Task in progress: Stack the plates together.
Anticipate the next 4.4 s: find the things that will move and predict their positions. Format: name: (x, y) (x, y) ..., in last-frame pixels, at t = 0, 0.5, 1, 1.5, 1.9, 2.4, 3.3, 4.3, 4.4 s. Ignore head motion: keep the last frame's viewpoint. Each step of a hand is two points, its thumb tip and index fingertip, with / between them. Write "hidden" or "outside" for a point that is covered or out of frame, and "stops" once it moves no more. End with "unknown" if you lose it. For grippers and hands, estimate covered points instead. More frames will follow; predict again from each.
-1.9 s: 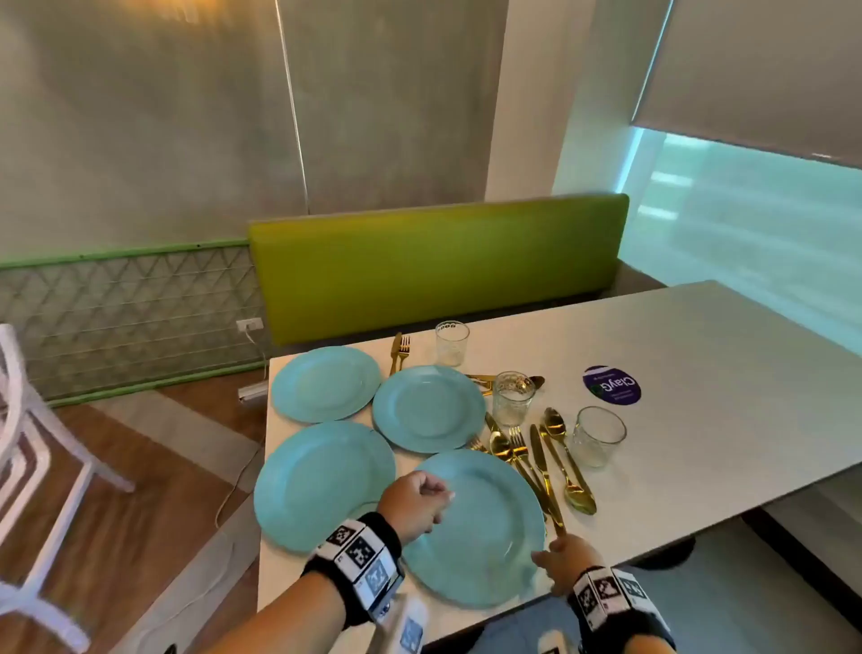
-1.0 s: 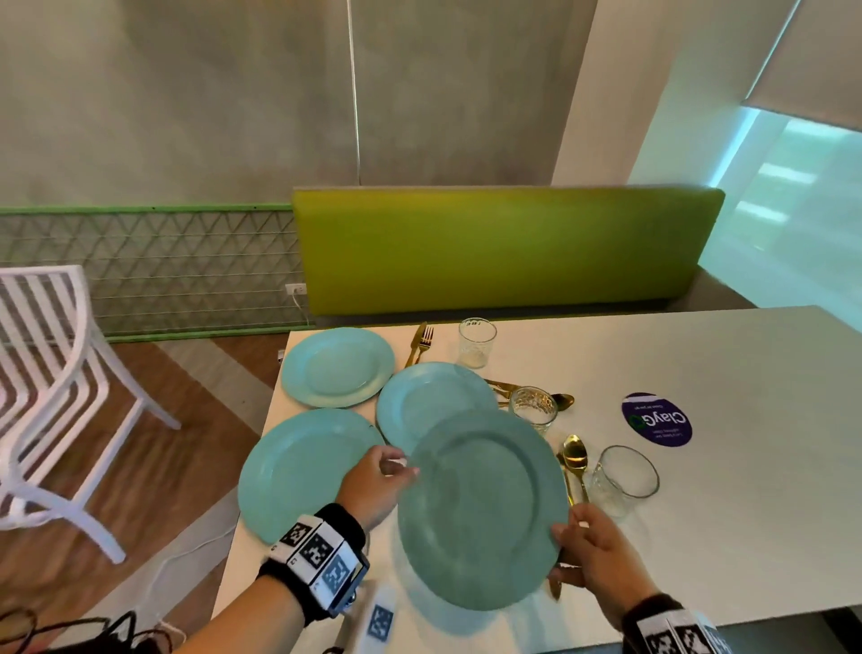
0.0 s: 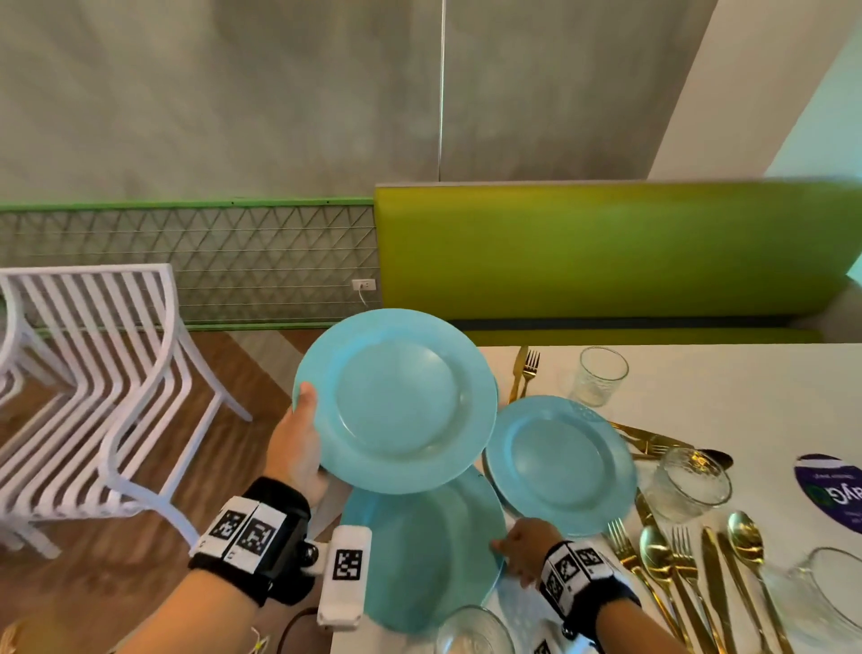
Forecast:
turquoise plate: (396, 399) (384, 409) (406, 404) (436, 370) (403, 354) (392, 363) (469, 404) (457, 434) (455, 437)
turquoise plate: (423, 546) (414, 544) (440, 491) (451, 451) hidden hidden hidden hidden hidden
turquoise plate: (440, 400) (440, 400) (440, 400) (440, 400) (440, 400) (471, 403) hidden hidden hidden
left hand: (312, 383)/(336, 380) (304, 390)/(325, 390) (330, 381)/(345, 373) (375, 361)/(354, 346) (352, 354)/(335, 343) (337, 357)/(327, 349) (415, 385)/(404, 369) (402, 403)/(397, 402) (400, 404)/(395, 403)
right hand: (490, 541)/(508, 565) (484, 537)/(498, 548) (520, 438)/(518, 433) (519, 382)/(512, 373) (494, 402)/(498, 407) (482, 391)/(492, 394) (552, 413)/(537, 419) (572, 516)/(612, 512) (571, 511)/(613, 510)

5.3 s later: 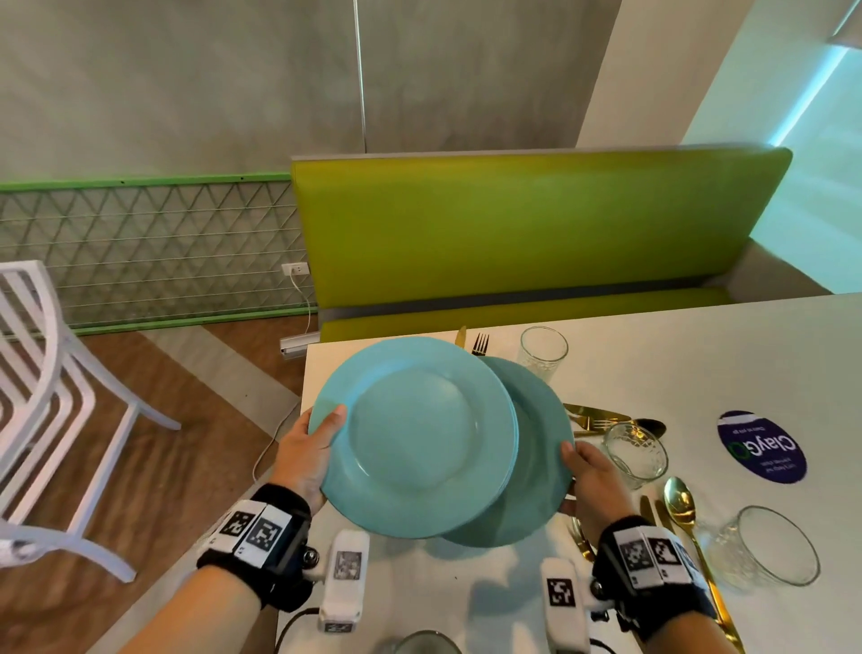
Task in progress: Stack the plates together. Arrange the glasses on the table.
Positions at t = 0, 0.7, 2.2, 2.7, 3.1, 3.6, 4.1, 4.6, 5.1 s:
turquoise plate: (415, 436) (365, 451) (371, 387) stops
clear drinking glass: (427, 645) (427, 645) (427, 645) (427, 645) outside (374, 531) (343, 470) stops
left hand: (345, 407)/(347, 401) (302, 434)/(289, 419) (334, 417)/(332, 406) (376, 512)/(392, 490) outside/(431, 618) (387, 592)/(363, 514) (365, 506)/(329, 467) (368, 441)/(315, 362) (372, 393)/(316, 343)
right hand: (562, 445)/(548, 452) (453, 418)/(431, 424) (439, 419)/(437, 417) (521, 476)/(514, 465) (559, 555)/(551, 540) (586, 597)/(583, 578) (563, 563)/(559, 547) (523, 414)/(550, 401) (520, 373)/(566, 356)

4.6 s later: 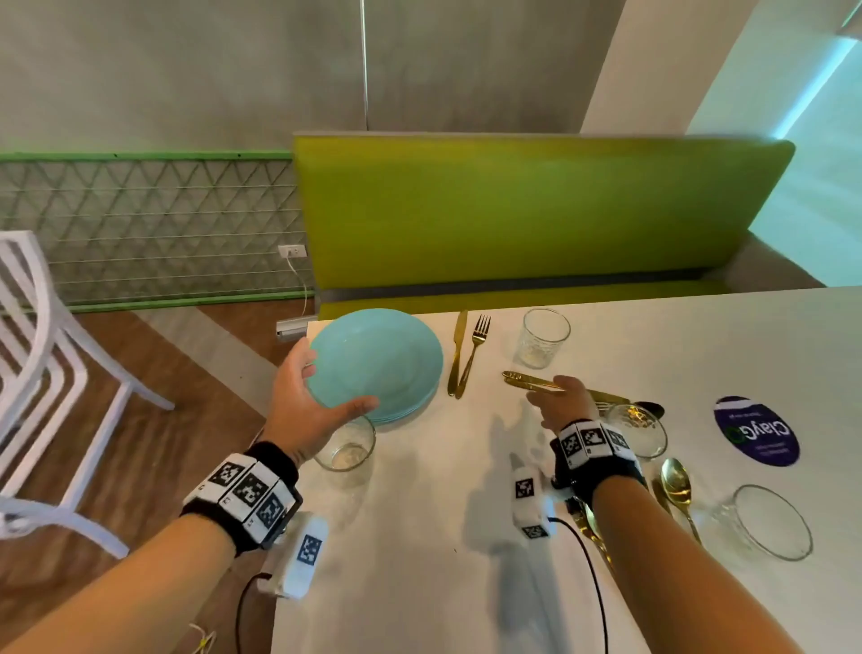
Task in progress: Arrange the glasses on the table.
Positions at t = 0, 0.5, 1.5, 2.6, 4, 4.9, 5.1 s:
clear drinking glass: (541, 338) (545, 335) (777, 380) (446, 444) (416, 436) stops
clear drinking glass: (633, 433) (633, 433) (624, 436) (373, 517) (340, 512) stops
clear drinking glass: (758, 525) (758, 525) (758, 525) (758, 525) (758, 525) (733, 479) (590, 470)
left hand: (377, 406)/(321, 332) (380, 360)/(321, 314) (626, 476)/(589, 409) (403, 569)/(365, 503) (418, 642)/(383, 599) (475, 494)/(476, 485) (444, 457)/(440, 449)
right hand: (525, 392)/(552, 380) (521, 353)/(567, 338) (712, 402)/(781, 369) (425, 480)/(457, 429) (742, 559)/(840, 579) (697, 499)/(761, 473) (557, 512)/(598, 455)

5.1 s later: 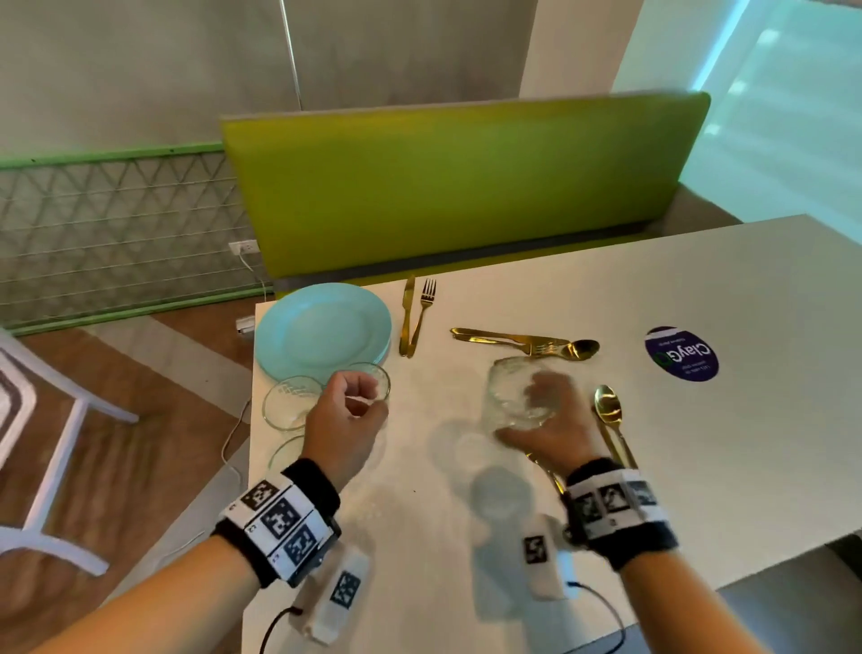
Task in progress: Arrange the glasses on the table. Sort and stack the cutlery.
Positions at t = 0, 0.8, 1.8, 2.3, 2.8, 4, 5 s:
clear drinking glass: (521, 395) (398, 443) stops
gold fork and spoon: (556, 471) (556, 471) (543, 447) (533, 394) (525, 393) (536, 394) (551, 392)
gold fork: (575, 452) (575, 452) (575, 452) (574, 448) (572, 444) (534, 380) hidden
gold spoon: (616, 426) (616, 426) (616, 426) (616, 426) (616, 426) (616, 426) (557, 389)
left hand: (384, 399)/(376, 389) (373, 390)/(364, 380) (518, 408)/(514, 401) (534, 385)/(547, 400) (525, 382)/(540, 402) (543, 380)/(549, 403) (557, 379)/(574, 389)
right hand: (495, 435)/(530, 383) (407, 491)/(437, 420) (547, 463)/(553, 472) (535, 409)/(543, 409) (582, 448)/(591, 453) (622, 440)/(639, 442) (559, 381)/(565, 389)

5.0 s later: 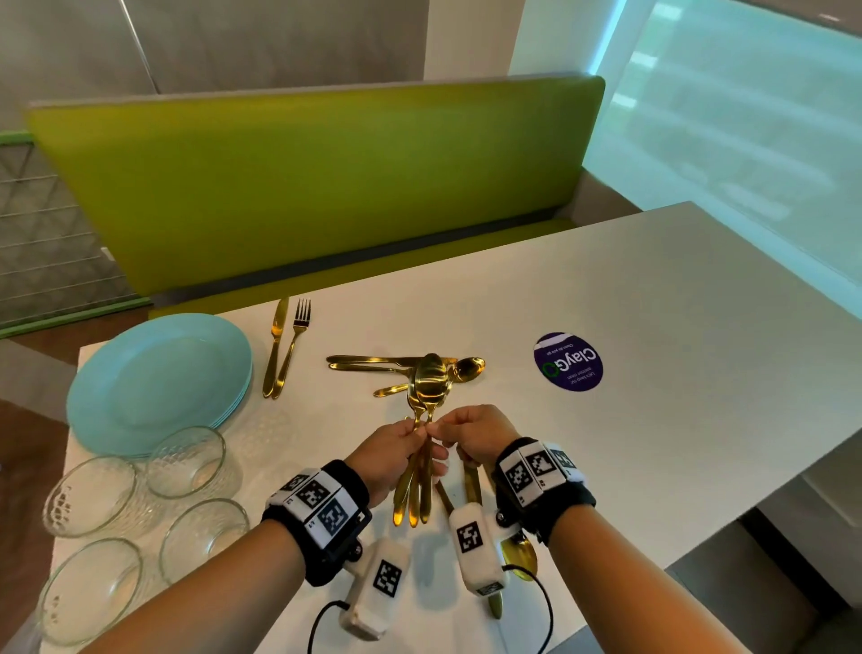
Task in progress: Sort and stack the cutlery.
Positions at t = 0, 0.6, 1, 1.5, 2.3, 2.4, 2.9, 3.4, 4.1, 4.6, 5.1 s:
gold fork and spoon: (416, 438) (410, 438) (410, 436) (391, 400) (303, 373) (299, 372) (320, 362) (320, 379) (288, 383) (286, 368) (194, 367)
gold spoon: (428, 429) (425, 431) (423, 427) (402, 377) hidden hidden hidden hidden hidden hidden hidden
gold spoon: (515, 542) (508, 524) (536, 514) (441, 384) (286, 320) (279, 316) (300, 306) (303, 328) hidden hidden hidden
gold fork: hidden hidden hidden hidden (386, 366) (386, 367) (377, 368) (342, 361) (295, 367) hidden hidden
gold spoon: (455, 372) (455, 372) (455, 372) (455, 372) (455, 372) (455, 372) (455, 372) (447, 376) (447, 385) (314, 355) (204, 354)
left hand: (422, 423)/(441, 433) (417, 432)/(434, 445) (418, 436)/(431, 449) (400, 395)/(413, 401) (309, 368)/(321, 373) (313, 367)/(318, 377) (328, 358)/(339, 369) (327, 369)/(337, 385) (302, 374)/(308, 387) (293, 353)/(314, 361) (199, 349)/(221, 359)
right hand: (425, 424)/(431, 434) (515, 502)/(496, 499) (531, 504)/(526, 498) (426, 392)/(433, 401) (385, 366)/(385, 364) (387, 368)/(388, 368) (375, 382)/(367, 375) (394, 374)/(403, 376) (431, 387)/(434, 395) (298, 357)/(313, 368) (292, 343)/(314, 349)

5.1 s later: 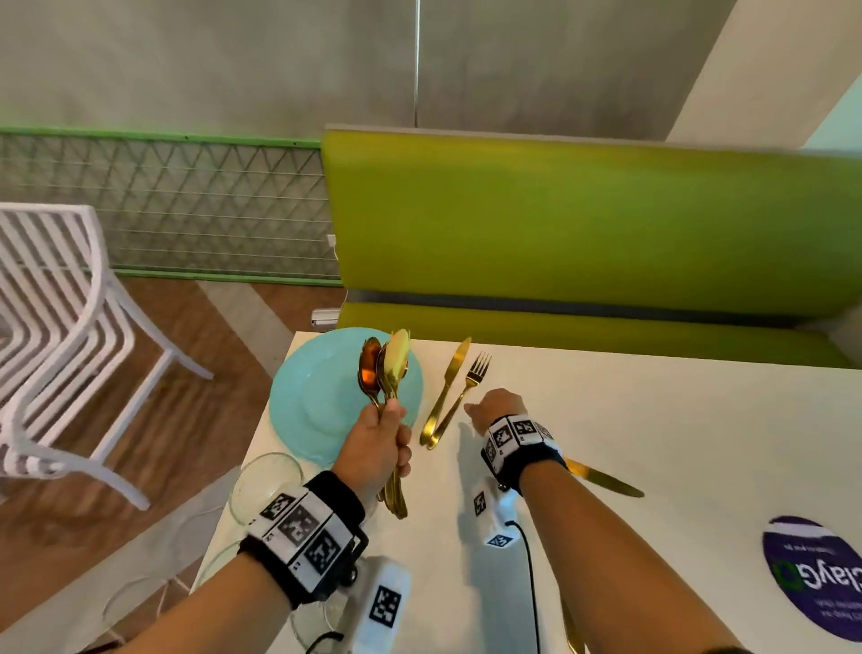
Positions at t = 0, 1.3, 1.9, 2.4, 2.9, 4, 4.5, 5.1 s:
gold fork and spoon: (382, 411) (448, 593) (432, 576) (423, 567) (433, 569) (424, 588) stops
gold spoon: (393, 398) (461, 566) (447, 562) (458, 582) (464, 577) (458, 600) stops
gold fork: (462, 394) (460, 578) hidden hidden hidden hidden hidden hidden
left hand: (392, 394)/(408, 412) (462, 569)/(478, 584) (449, 592)/(419, 572) (437, 576)/(398, 548) (446, 582)/(407, 547) outside/(534, 622) (577, 627)/(583, 647) (559, 623)/(565, 635)
right hand: (464, 401)/(481, 412) (472, 579)/(463, 603) (482, 621)/(485, 644) (493, 628)/(496, 648) (513, 610)/(518, 625) outside (577, 645)/outside outside

